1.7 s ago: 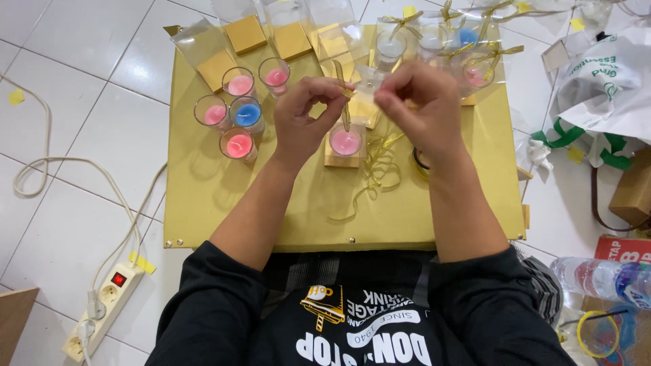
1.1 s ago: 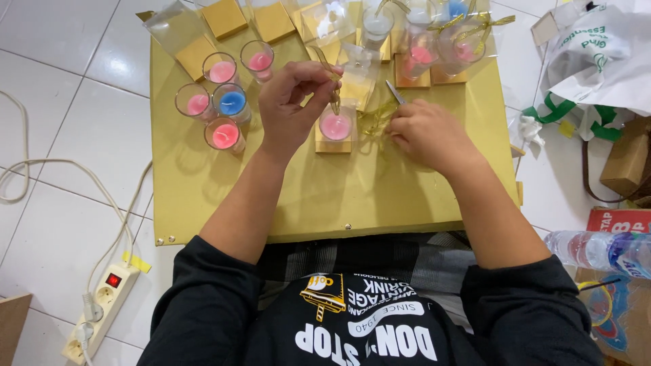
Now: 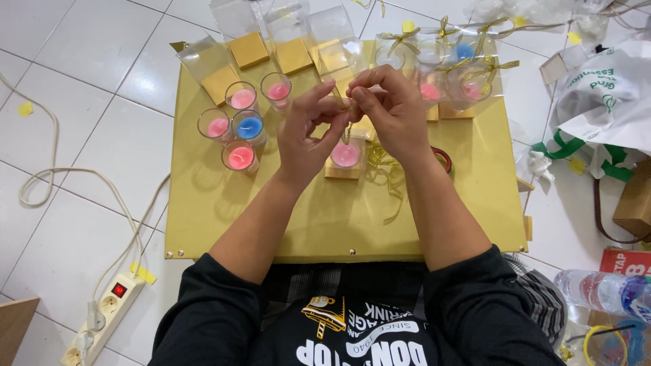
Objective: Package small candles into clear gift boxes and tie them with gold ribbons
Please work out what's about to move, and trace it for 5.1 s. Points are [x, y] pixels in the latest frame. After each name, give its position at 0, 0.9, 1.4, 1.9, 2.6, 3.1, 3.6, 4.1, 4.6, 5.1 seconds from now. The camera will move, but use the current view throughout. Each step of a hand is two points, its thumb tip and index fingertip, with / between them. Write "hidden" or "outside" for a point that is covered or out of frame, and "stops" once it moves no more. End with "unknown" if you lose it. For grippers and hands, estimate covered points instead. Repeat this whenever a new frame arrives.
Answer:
short gold ribbon: [347, 110] [343, 116] [342, 120] [342, 117] [348, 119] [347, 129] [346, 135] [343, 139] [338, 133] [343, 136]
left hand: [347, 121]/[329, 85] [343, 114]/[338, 93] [337, 105]/[335, 86] [334, 102]/[330, 83] [331, 111]/[329, 100] [310, 99]/[312, 96] [304, 95]/[307, 90] [314, 101]/[323, 94] [351, 134]/[352, 111] [343, 138]/[337, 136]
right hand: [355, 94]/[356, 90] [351, 121]/[353, 87] [349, 116]/[343, 109] [346, 119]/[346, 107] [377, 100]/[376, 101] [376, 120]/[377, 119] [380, 129]/[383, 128] [350, 147]/[344, 140] [355, 142]/[353, 135] [356, 139]/[353, 135]

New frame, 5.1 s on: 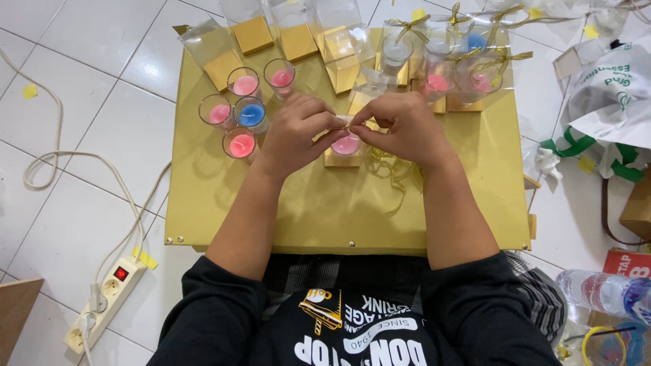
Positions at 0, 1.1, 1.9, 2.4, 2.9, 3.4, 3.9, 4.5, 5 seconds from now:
left hand: [346, 128]/[340, 126] [336, 123]/[328, 125] [335, 124]/[324, 125] [334, 125]/[322, 126] [340, 127]/[330, 124] [341, 122]/[341, 122] [340, 122]/[336, 126] [341, 120]/[329, 128] [341, 122]/[326, 126]
right hand: [359, 130]/[356, 125] [355, 121]/[358, 118] [363, 122]/[368, 122] [366, 121]/[372, 125] [365, 120]/[369, 122] [365, 127]/[378, 130] [359, 121]/[367, 125] [362, 118]/[367, 128] [365, 116]/[372, 127]

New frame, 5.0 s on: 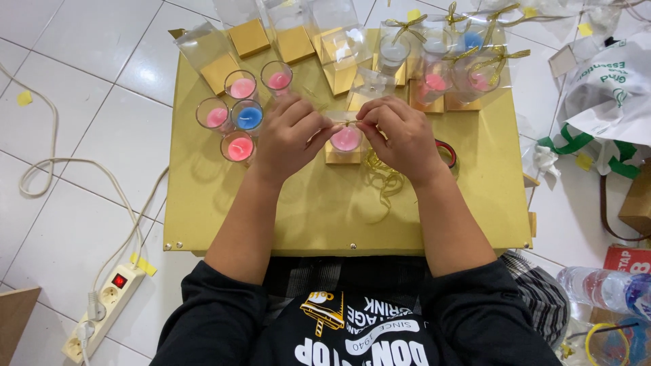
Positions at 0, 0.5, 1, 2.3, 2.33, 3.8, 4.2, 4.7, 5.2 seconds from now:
left hand: [338, 122]/[324, 126] [358, 142]/[339, 148] [346, 133]/[343, 137] [350, 136]/[350, 134] [351, 136]/[350, 134] [350, 130]/[362, 116] [350, 126]/[355, 119] [352, 132]/[351, 122] [352, 130]/[354, 131]
right hand: [362, 116]/[369, 127] [359, 118]/[368, 129] [360, 117]/[367, 126] [358, 122]/[367, 129] [357, 122]/[367, 128] [348, 141]/[349, 142] [352, 133]/[353, 141] [361, 124]/[360, 133] [361, 125]/[363, 133]

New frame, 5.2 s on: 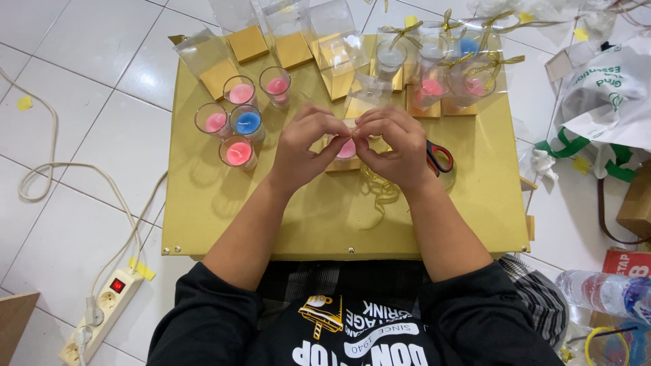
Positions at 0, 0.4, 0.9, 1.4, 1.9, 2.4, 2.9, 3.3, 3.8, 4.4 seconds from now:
left hand: [348, 133]/[350, 134] [342, 129]/[352, 132] [348, 133]/[352, 136] [348, 132]/[351, 138] [343, 128]/[347, 132] [342, 129]/[345, 135] [343, 129]/[345, 139] [346, 131]/[346, 135] [348, 130]/[346, 130] [343, 131]/[336, 136]

